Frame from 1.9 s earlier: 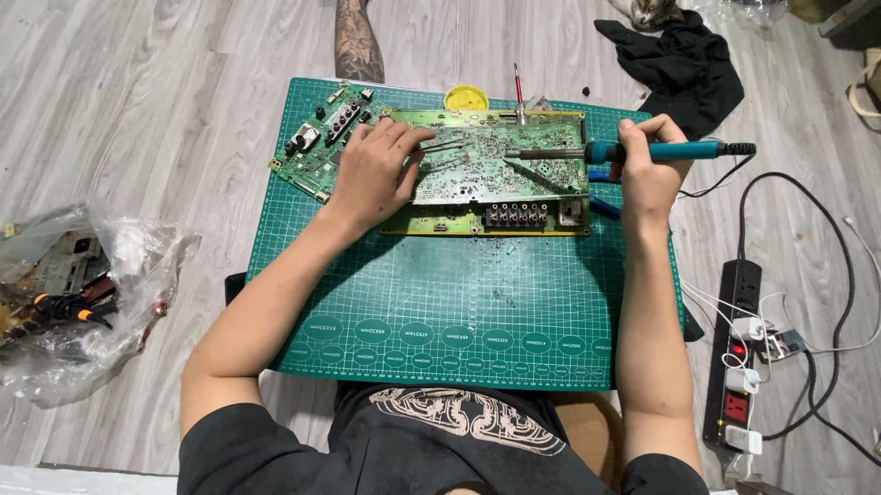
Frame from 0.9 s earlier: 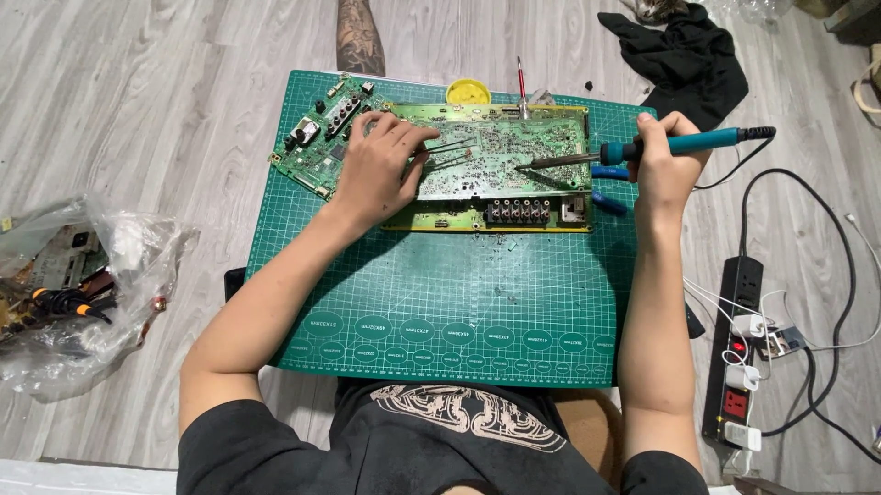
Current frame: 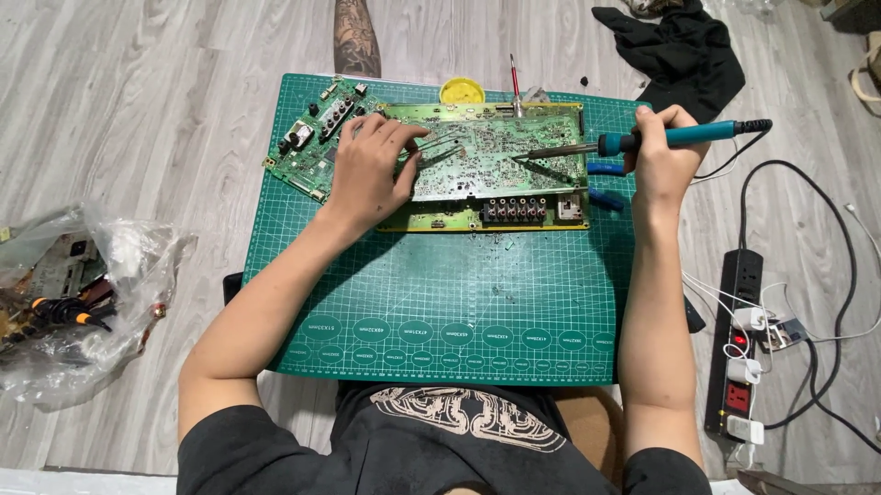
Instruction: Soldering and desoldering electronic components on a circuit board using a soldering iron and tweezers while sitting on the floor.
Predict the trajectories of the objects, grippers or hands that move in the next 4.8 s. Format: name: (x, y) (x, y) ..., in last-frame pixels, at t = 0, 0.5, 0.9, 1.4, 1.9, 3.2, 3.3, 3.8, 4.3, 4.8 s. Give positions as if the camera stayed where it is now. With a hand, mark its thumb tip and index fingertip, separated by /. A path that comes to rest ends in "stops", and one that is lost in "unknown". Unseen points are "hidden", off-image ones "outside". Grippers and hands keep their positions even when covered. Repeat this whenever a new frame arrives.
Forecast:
teal soldering iron: (622, 143) (641, 140) (644, 131) (648, 116) (652, 115) (664, 127) (670, 127) stops
metal tweezers: (428, 144) (427, 136) (429, 135) (428, 131) (429, 135) (440, 157) (442, 162) (440, 176) stops
left hand: (419, 152)/(428, 132) (407, 148)/(419, 130) (409, 150)/(418, 130) (407, 148)/(417, 128) (408, 148)/(419, 131) (420, 158)/(432, 146) (426, 162)/(432, 152) (432, 171)/(434, 164) (432, 175)/(433, 168) (433, 176)/(433, 172)
right hand: (644, 109)/(640, 132) (666, 106)/(664, 133) (662, 96)/(665, 122) (678, 102)/(668, 96) (683, 101)/(674, 90) (691, 101)/(685, 91) (698, 100)/(693, 89) (706, 104)/(698, 92) (698, 107)/(690, 98) (702, 104)/(692, 99)

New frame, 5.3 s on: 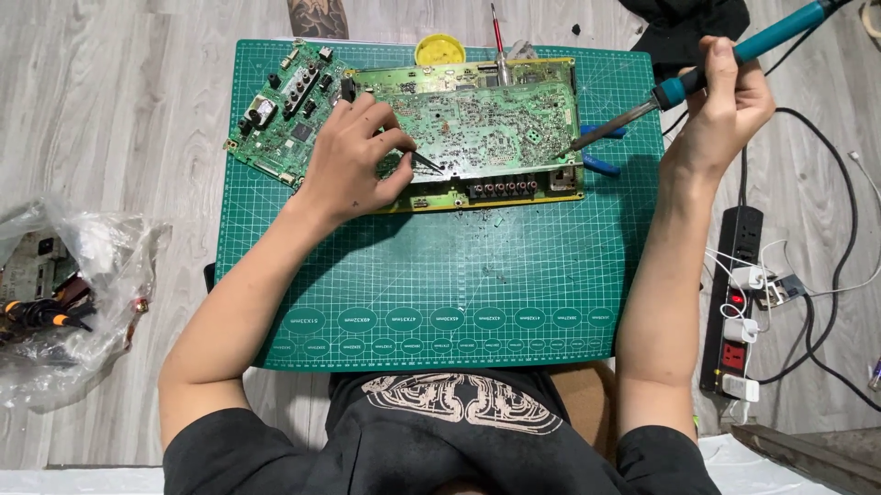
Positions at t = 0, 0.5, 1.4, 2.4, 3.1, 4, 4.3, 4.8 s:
teal soldering iron: (683, 85) (671, 80) (660, 82) (669, 82) (665, 80) (647, 76) stops
metal tweezers: (417, 157) (399, 121) (405, 114) (409, 112) (410, 112) (416, 117) (410, 112) (408, 111)
left hand: (408, 150)/(405, 148) (386, 119)/(386, 116) (388, 116)/(393, 103) (398, 106)/(398, 107) (399, 110)/(401, 108) (406, 112)/(409, 114) (399, 106)/(403, 112) (400, 108)/(402, 110)
right hand: (722, 49)/(705, 46) (703, 46)/(697, 48) (691, 46)/(683, 47) (701, 44)/(691, 47) (697, 46)/(688, 54) (668, 46)/(670, 51) stops

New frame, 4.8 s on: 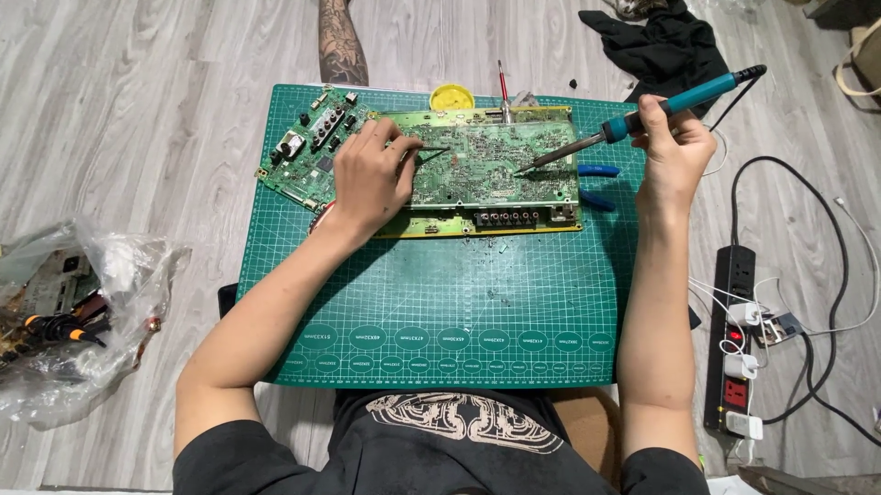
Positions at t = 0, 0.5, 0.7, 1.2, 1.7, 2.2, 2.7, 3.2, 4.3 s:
teal soldering iron: (628, 124) (626, 125) (627, 126) (614, 130) (614, 131) (641, 137) stops
metal tweezers: (423, 148) (424, 144) (420, 138) (426, 154) (437, 169) stops
left hand: (415, 146)/(417, 148) (416, 135)/(422, 143) (407, 132)/(416, 140) (418, 149)/(420, 146) (429, 165)/(432, 160) stops
right hand: (646, 100)/(649, 101) (643, 102)/(646, 102) (643, 102)/(647, 103) (624, 112)/(630, 110) (629, 110)/(635, 111) (662, 110)/(663, 110) stops

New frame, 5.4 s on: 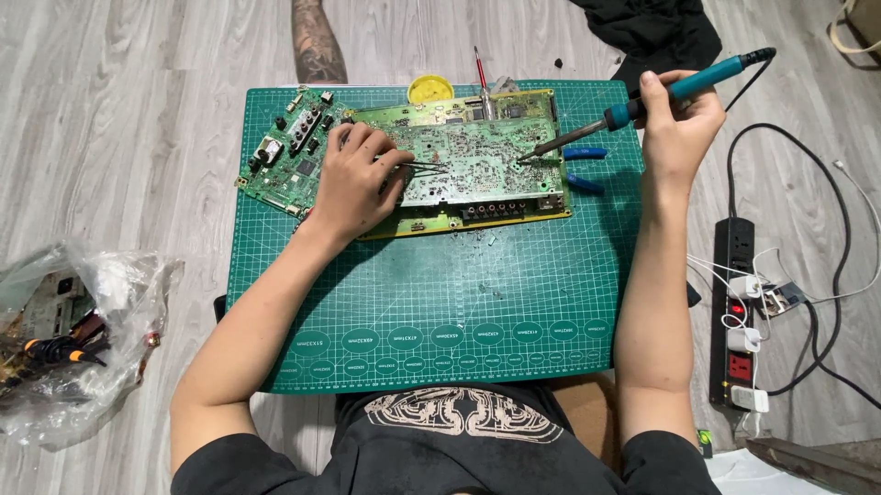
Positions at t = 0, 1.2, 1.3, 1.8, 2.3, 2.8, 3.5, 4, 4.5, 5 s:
metal tweezers: (416, 166) (416, 157) (412, 159) (405, 154) (408, 151) (409, 153) (409, 157) (405, 157) (404, 155) (397, 151)
left hand: (406, 165)/(407, 156) (400, 155)/(411, 149) (397, 153)/(411, 146) (381, 152)/(407, 150) (389, 152)/(408, 146) (398, 160)/(406, 142) (397, 163)/(403, 148) (395, 162)/(400, 150) (392, 158)/(397, 150) (384, 164)/(398, 149)
right hand: (650, 76)/(654, 82) (651, 72)/(663, 84) (651, 71)/(663, 84) (651, 74)/(658, 85) (653, 81)/(656, 87) (667, 83)/(669, 81) (653, 86)/(660, 85) (657, 87)/(662, 84) (652, 84)/(658, 86) (660, 79)/(665, 83)

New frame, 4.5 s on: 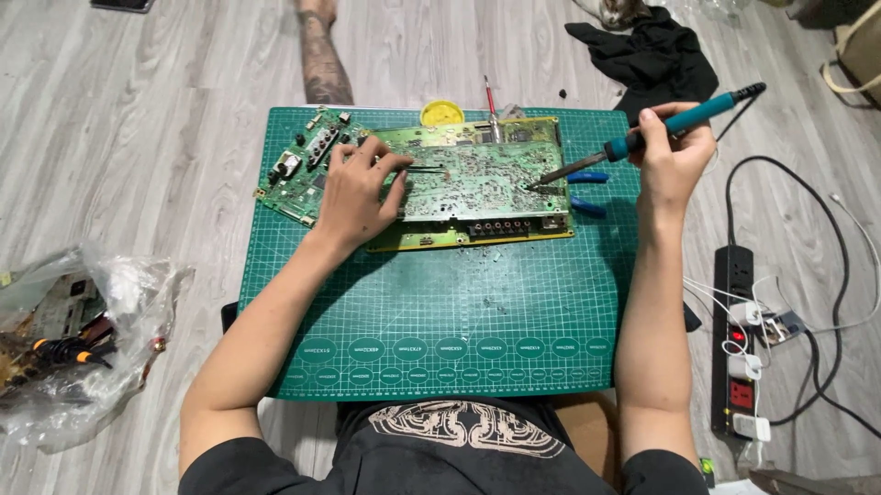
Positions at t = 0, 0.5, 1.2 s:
teal soldering iron: (629, 143) (632, 141) (589, 150)
right hand: (650, 110)/(655, 112) (657, 105)/(662, 109) (624, 107)/(613, 134)

